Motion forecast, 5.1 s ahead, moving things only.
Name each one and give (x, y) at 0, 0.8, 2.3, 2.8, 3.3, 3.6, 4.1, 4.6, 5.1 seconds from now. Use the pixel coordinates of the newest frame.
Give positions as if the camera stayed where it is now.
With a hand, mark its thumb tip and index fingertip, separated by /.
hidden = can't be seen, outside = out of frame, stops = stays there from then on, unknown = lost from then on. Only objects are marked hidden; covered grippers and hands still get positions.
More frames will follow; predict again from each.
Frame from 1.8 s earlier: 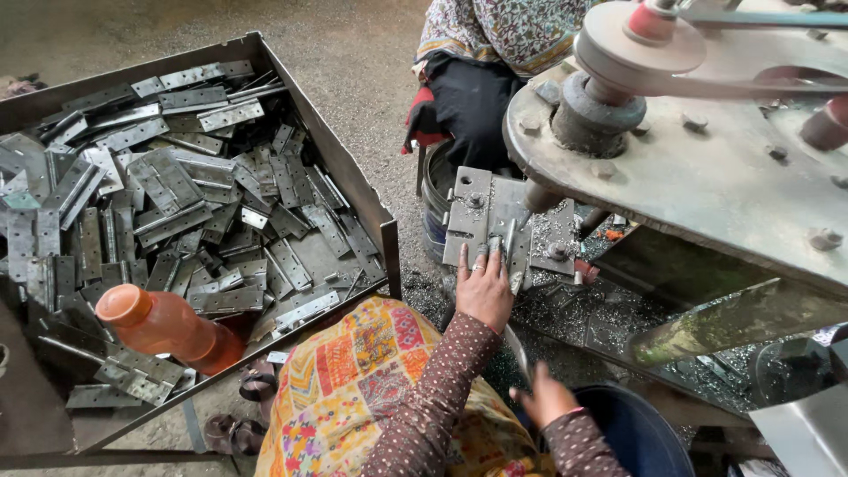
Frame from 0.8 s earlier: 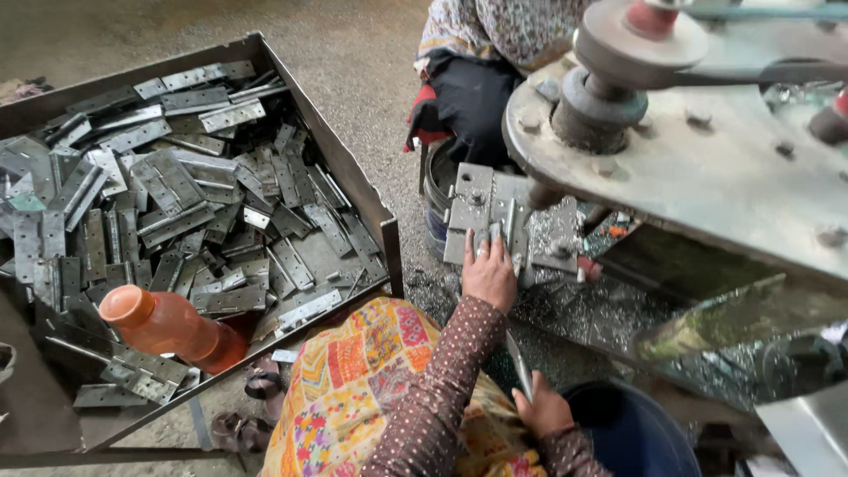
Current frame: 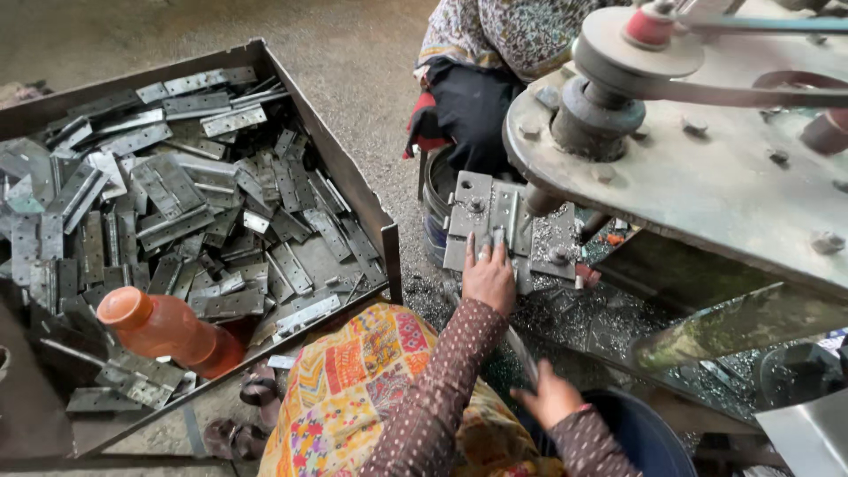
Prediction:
metal machine lever: (519, 352) (520, 348) (529, 333) (529, 333) (520, 330) (514, 328) (517, 329) (525, 330) (515, 352)
steel hinge: (511, 220) (509, 210) (505, 203) stops
steel hinge: hidden hidden hidden (274, 280) (295, 301) (331, 286) (492, 262) (509, 242) (508, 238)
left hand: (505, 267)/(501, 255) (504, 251)/(500, 239) (295, 278)/(271, 265) (284, 268)/(274, 263) (308, 276)/(304, 280) (301, 295)/(287, 293) (473, 286)/(463, 271) (505, 283)/(500, 262) (499, 281)/(495, 266)

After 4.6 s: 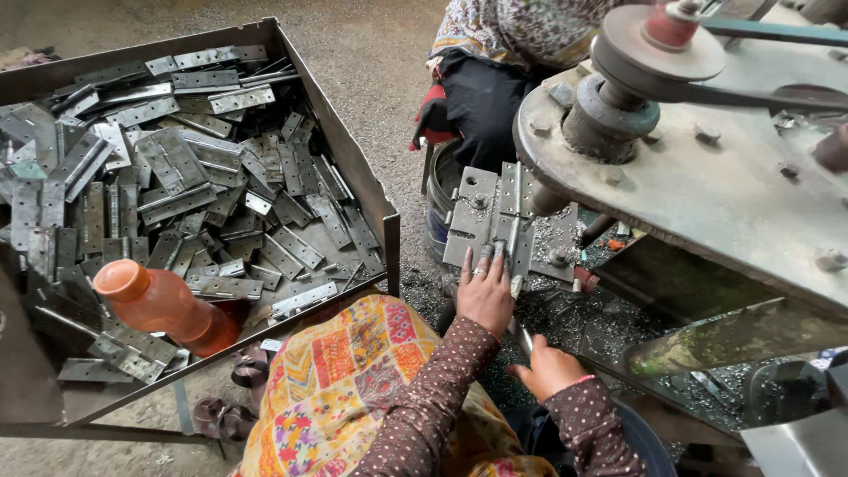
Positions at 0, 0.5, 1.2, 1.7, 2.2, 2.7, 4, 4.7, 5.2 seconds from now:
metal machine lever: (521, 337) (508, 357) (512, 352) (507, 361) (508, 364) (508, 360) (525, 343) stops
steel hinge: (511, 248) (511, 244) (510, 241) (507, 239) (516, 223) (517, 204) (510, 280) (498, 249) (497, 262)
left hand: (505, 289)/(501, 267) (499, 287)/(496, 270) (501, 273)/(497, 255) (497, 277)/(495, 258) (505, 262)/(502, 250) (509, 240)/(505, 236) (508, 308)/(508, 294) (506, 245)/(503, 240) (506, 291)/(482, 256)
right hand: (514, 369)/(539, 351) (503, 397)/(524, 377) (505, 388)/(532, 368) (497, 395)/(527, 372) (500, 399)/(524, 379) (502, 396)/(526, 377) (550, 340)/(579, 325) (552, 342)/(572, 329) (521, 361)/(539, 332)

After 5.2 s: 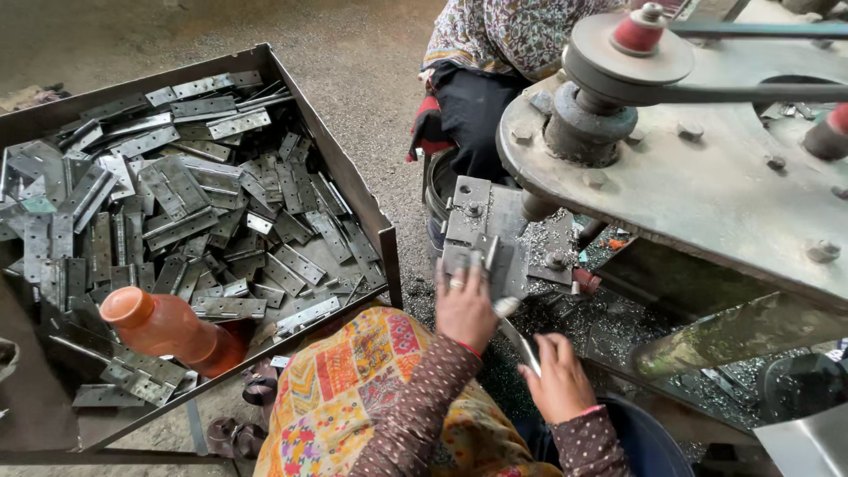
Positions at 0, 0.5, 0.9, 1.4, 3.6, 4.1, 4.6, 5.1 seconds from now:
metal machine lever: (519, 344) (513, 362) (520, 336) (516, 351) (520, 335) (520, 335) (525, 338) (508, 331)
steel hinge: (493, 265) (505, 251) (506, 236) (506, 236) (497, 202) stops
steel hinge: (301, 264) (301, 264) (301, 264) (301, 264) (305, 255) (306, 246) (311, 244) (451, 231)
left hand: (503, 294)/(477, 259) (503, 280)/(496, 252) (500, 265)/(497, 244) (502, 265)/(497, 246) (328, 262)/(321, 254) (328, 255)/(295, 248) (322, 252)/(297, 243) (452, 266)/(456, 233)
right hand: (523, 364)/(540, 333) (511, 391)/(531, 371) (516, 378)/(543, 359) (512, 387)/(539, 364) unknown

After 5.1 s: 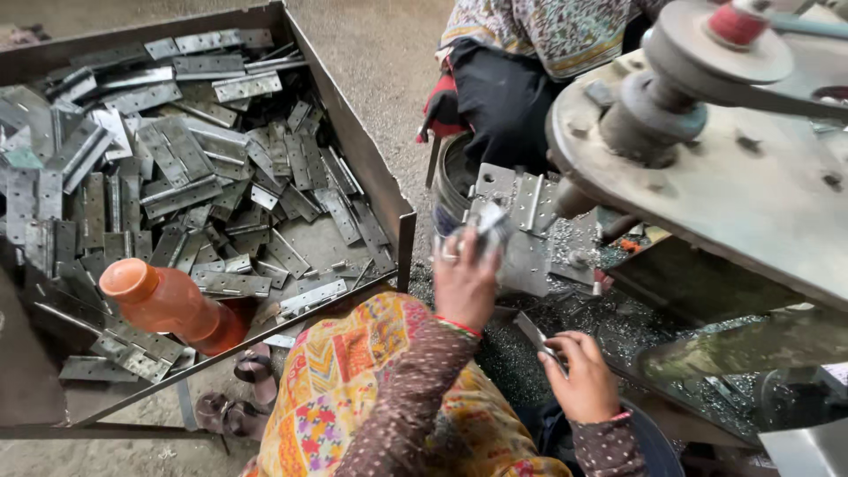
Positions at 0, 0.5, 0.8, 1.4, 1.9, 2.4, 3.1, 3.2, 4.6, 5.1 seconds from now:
metal machine lever: (534, 334) (546, 344) (534, 345) (535, 339) (534, 341) (524, 351) (534, 341) stops
steel hinge: (488, 228) (532, 267) (529, 252) (531, 237) (532, 233) (535, 219) (534, 211) (529, 232) (531, 249) (532, 243)
left hand: (482, 264)/(491, 229) (540, 300)/(517, 270) (520, 276)/(514, 248) (524, 260)/(517, 245) (526, 267)/(518, 252) (523, 256)/(519, 241) (521, 252)/(518, 247) (522, 279)/(513, 275) (527, 284)/(519, 258) (519, 271)/(515, 247)
right hand: (542, 356)/(551, 344) (540, 352)/(551, 337) (532, 376)/(550, 346) (524, 374)/(552, 359) (528, 376)/(554, 361) (517, 389)/(548, 359) (539, 365)/(557, 350) (548, 348)/(571, 325) (542, 362)/(563, 342) (528, 377)/(557, 359)

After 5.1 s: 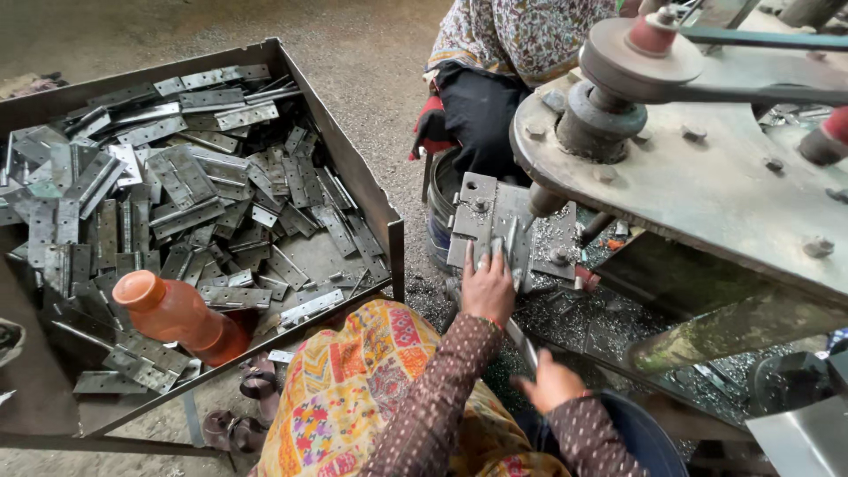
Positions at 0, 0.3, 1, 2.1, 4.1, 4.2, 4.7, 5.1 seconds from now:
metal machine lever: (522, 344) (513, 364) (519, 353) (512, 368) hidden hidden (518, 330) (522, 332)
steel hinge: (510, 248) (508, 238) (511, 223) (516, 210) (512, 203) stops
steel hinge: (288, 268) (288, 268) (288, 268) (288, 268) (293, 251) (296, 248) (412, 215) (501, 256)
left hand: (502, 276)/(498, 254) (503, 265)/(498, 244) (507, 264)/(505, 243) (507, 242)/(505, 235) (315, 260)/(304, 258) (315, 259)/(305, 261) (420, 259)/(416, 242) (507, 289)/(488, 265)
right hand: (519, 381)/(546, 363) (511, 388)/(533, 373) (511, 391)/(534, 378) (509, 400)/(534, 379) unknown

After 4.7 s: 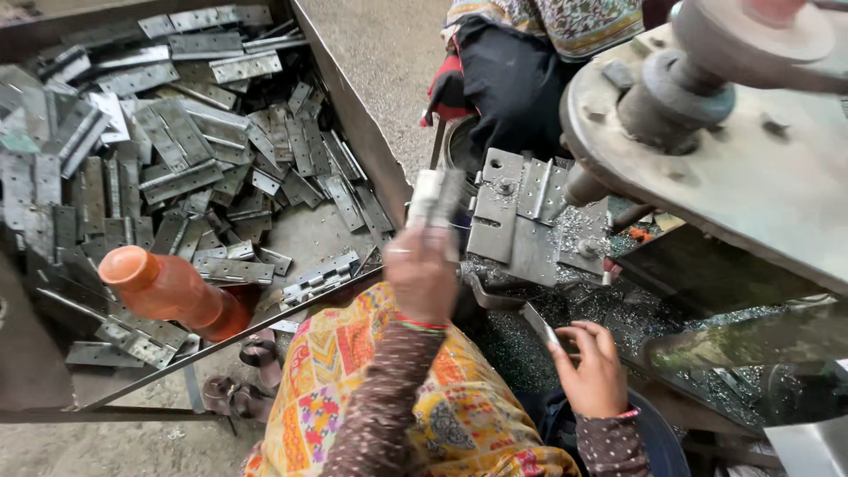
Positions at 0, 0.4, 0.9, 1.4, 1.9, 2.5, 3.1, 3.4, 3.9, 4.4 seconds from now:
metal machine lever: (541, 327) (547, 331) (541, 338) (539, 327) (532, 343) (540, 327) (535, 339) (527, 351) (529, 344) (538, 330)
steel hinge: (436, 201) (533, 251) (542, 243) (542, 244) (539, 245) (537, 238) (538, 229) (539, 224) (544, 208) (546, 195)
left hand: (439, 248)/(435, 229) (532, 284)/(512, 255) (527, 262)/(525, 237) (528, 261)/(522, 238) (526, 265)/(521, 240) (527, 265)/(517, 240) (526, 250)/(522, 226) (527, 252)/(523, 231) (532, 240)/(528, 218) (531, 229)/(528, 220)
right hand: (552, 345)/(560, 333) (550, 348)/(560, 336) (535, 362)/(557, 334) (534, 363)/(556, 344) (523, 374)/(550, 355) (529, 363)/(559, 345) (527, 375)/(553, 357) (519, 379)/(546, 361) (524, 374)/(551, 355) (528, 369)/(557, 357)

